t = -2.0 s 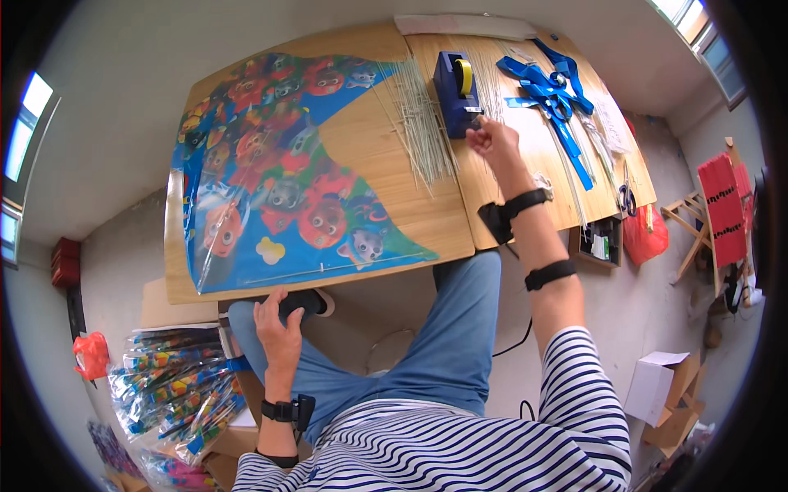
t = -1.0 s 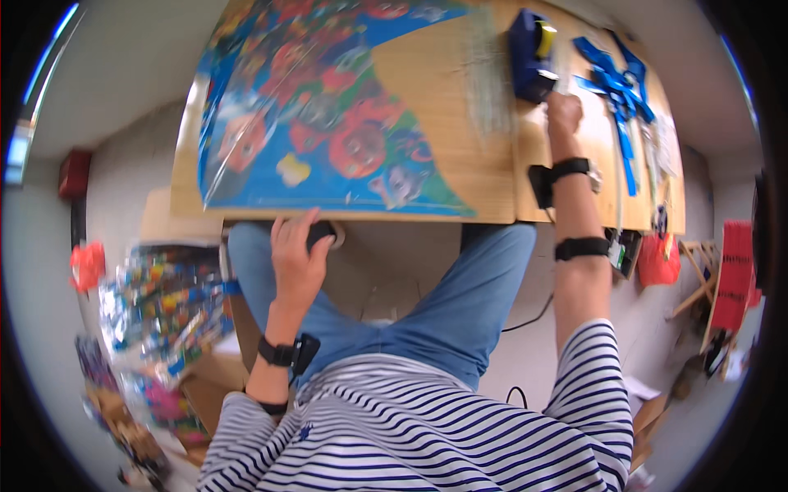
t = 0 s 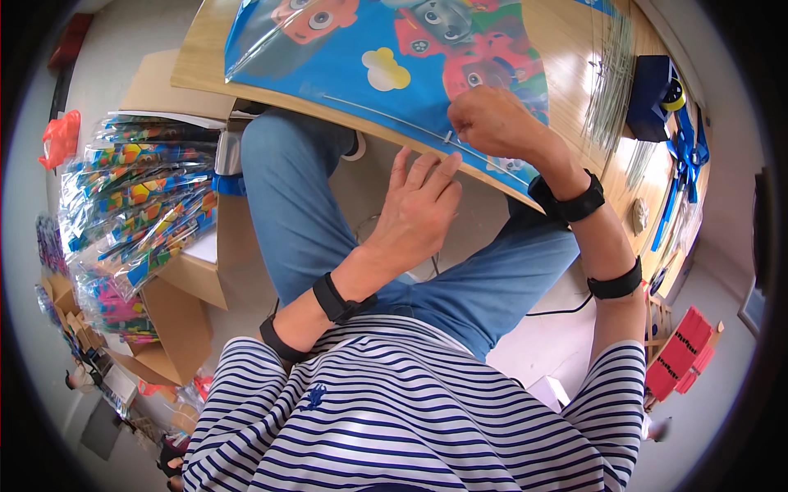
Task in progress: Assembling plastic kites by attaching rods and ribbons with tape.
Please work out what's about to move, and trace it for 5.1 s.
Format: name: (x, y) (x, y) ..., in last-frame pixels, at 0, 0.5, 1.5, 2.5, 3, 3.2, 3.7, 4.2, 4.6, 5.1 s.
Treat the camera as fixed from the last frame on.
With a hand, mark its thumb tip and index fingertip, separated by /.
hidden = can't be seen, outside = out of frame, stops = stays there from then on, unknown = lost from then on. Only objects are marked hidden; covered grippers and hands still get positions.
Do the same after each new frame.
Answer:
left hand: (447, 214)/(454, 190) (445, 201)/(450, 181) (444, 202)/(451, 175) (428, 199)/(432, 175) (426, 198)/(431, 177) (423, 200)/(430, 177) (423, 201)/(430, 177) (422, 204)/(431, 180) (430, 213)/(442, 183) (412, 218)/(417, 191)
right hand: (469, 129)/(466, 130) (465, 124)/(466, 124) (462, 133)/(470, 128) (657, 110)/(652, 121) (638, 141)/(630, 139) (647, 134)/(639, 134) (649, 129)/(648, 126) (639, 122)/(638, 121) (648, 126)/(647, 126) (500, 105)/(503, 102)

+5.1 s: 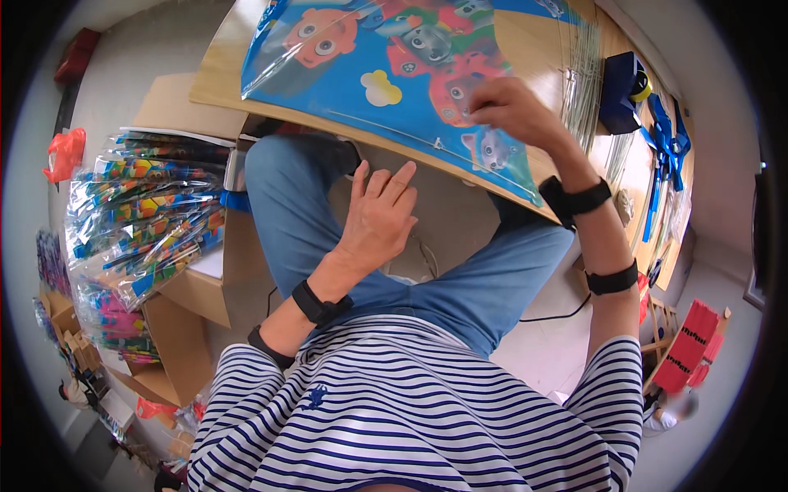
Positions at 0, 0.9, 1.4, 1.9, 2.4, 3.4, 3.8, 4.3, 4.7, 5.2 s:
cartoon-printed plastic kite: (409, 47) (409, 47) (409, 47) (409, 47) (409, 47) (408, 49) (398, 58) outside (414, 17) (402, 27)
left hand: (410, 222)/(413, 196) (423, 209)/(425, 187) (425, 199)/(428, 178) (427, 195)/(430, 172) (426, 195)/(430, 171) (407, 180)/(408, 159) (250, 170)/(229, 154) (165, 55)/(161, 47) outside outside
right hand: (481, 115)/(484, 112) (441, 136)/(440, 136) (440, 136)/(439, 137) (442, 126)/(444, 115) (442, 143)/(456, 139) (468, 179)/(468, 170) (515, 178)/(515, 175) (693, 108)/(694, 102) (540, 71)/(542, 72) (542, 70)/(545, 71)

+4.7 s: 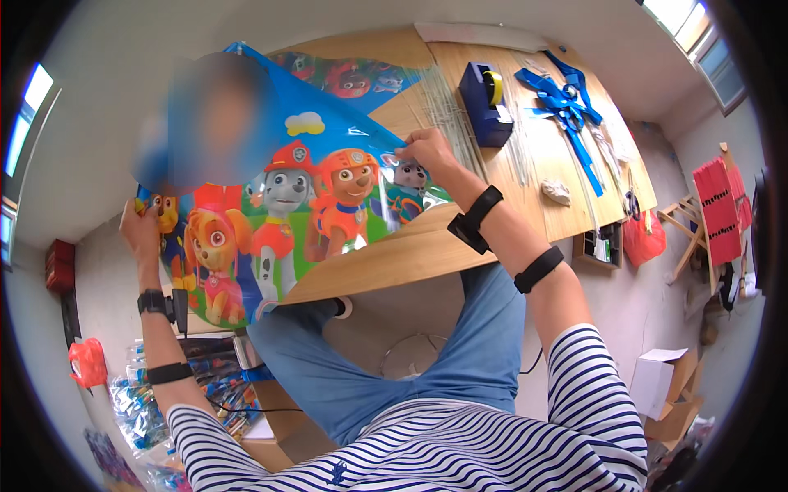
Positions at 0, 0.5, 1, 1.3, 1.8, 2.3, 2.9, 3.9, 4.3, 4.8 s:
blue ribbon strip: hidden hidden hidden hidden hidden hidden hidden (212, 383) (230, 359) (244, 384)
left hand: (153, 206)/(143, 208) (174, 208)/(163, 199) (389, 170)/(394, 160) (553, 209)/(559, 207) (557, 195)/(557, 196) (315, 267)/(312, 260) (248, 372)/(239, 375) (222, 382)/(211, 380) (244, 375)/(238, 372) (231, 379)/(229, 378)
right hand: (396, 153)/(401, 150) (401, 147)/(406, 144) (440, 238)/(444, 241) (494, 305)/(497, 304) (504, 302)/(505, 307) (469, 308)/(472, 312) (341, 360)/(341, 356) (201, 364)/(199, 362) (218, 338)/(218, 335) (221, 362)/(223, 354)

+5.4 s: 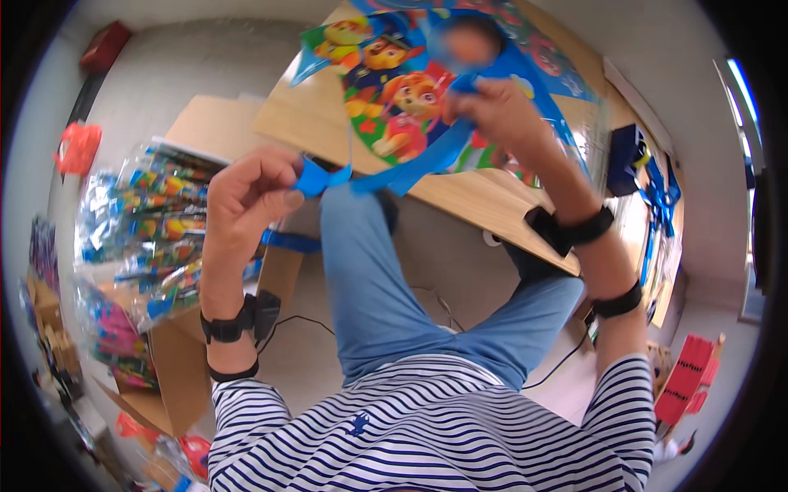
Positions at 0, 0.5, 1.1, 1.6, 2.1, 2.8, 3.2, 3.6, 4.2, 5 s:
cartoon-printed plastic kite: (449, 86) (449, 86) (449, 86) (516, 113) (582, 144) (582, 144) (582, 144) (582, 144) (582, 144) (497, 107)
blue ribbon strip: (425, 162) (574, 61) hidden hidden hidden hidden hidden hidden hidden hidden
blue ribbon strip: (315, 178) (503, 155) (567, 188) (546, 210) (518, 213) (545, 217) (572, 232) (588, 240) (563, 237) (562, 244)
left hand: (298, 198)/(293, 186) (486, 185)/(486, 170) (561, 190)/(563, 179) (542, 208)/(542, 199) (506, 221)/(509, 215) (541, 227)/(544, 221) (537, 197)/(539, 175) (510, 161)/(515, 129) (554, 208)/(557, 208) (497, 176)/(501, 140)
right hand: (458, 107)/(455, 114) (591, 53)/(597, 47) (523, 199)/(536, 170) (579, 180)/(578, 177) (598, 191)/(599, 184) (582, 201)/(582, 192) (573, 235)/(567, 243) (587, 242)/(580, 242) (569, 280)/(570, 276) (558, 249)/(554, 252)

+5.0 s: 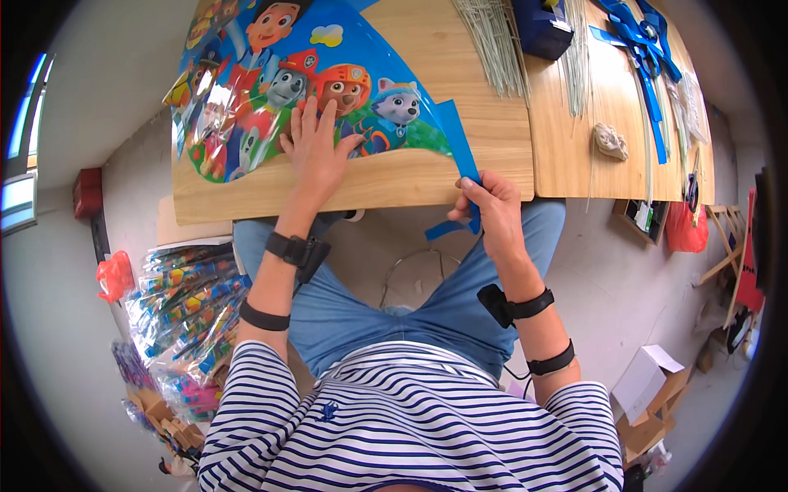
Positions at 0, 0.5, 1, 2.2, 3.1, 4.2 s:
blue ribbon strip: (468, 172) (432, 215) (430, 213) (426, 195) stops
left hand: (354, 138)/(331, 104) (380, 198)/(383, 170) (411, 223)/(416, 194) (421, 215)/(420, 185) (428, 213)/(421, 185) (429, 217)/(421, 183)
right hand: (464, 181)/(461, 188) (431, 225)/(428, 235) (432, 226)/(428, 235) (445, 183)/(446, 175) (420, 161)/(424, 153) (417, 160)/(425, 153)

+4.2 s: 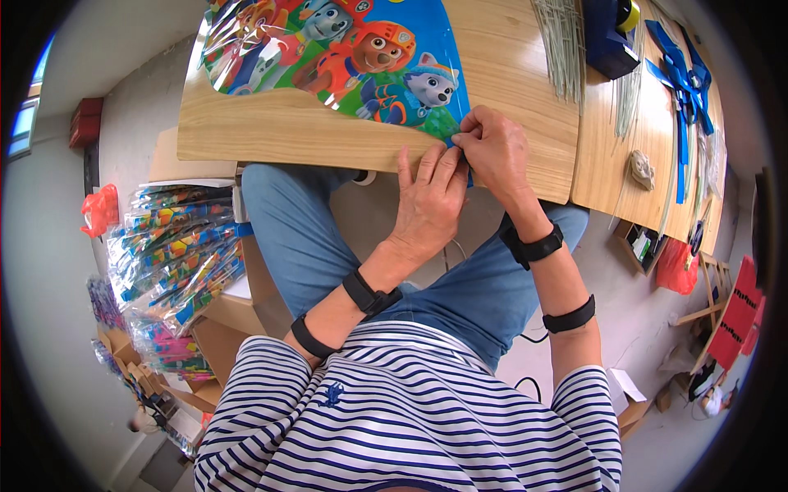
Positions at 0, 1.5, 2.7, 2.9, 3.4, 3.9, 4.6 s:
blue ribbon strip: (465, 170) (466, 164) (461, 156) (458, 152) (455, 178) (453, 166) (455, 173)
left hand: (461, 198)/(462, 162) (455, 197)/(464, 162) (454, 203)/(463, 165) (456, 204)/(463, 166) (452, 209)/(457, 171) stops
right hand: (459, 137)/(469, 132) (465, 138)/(479, 139) (461, 139)/(478, 138) (459, 139)/(476, 137) (568, 84)/(573, 89) (626, 43)/(625, 51) (607, 87)/(602, 89)

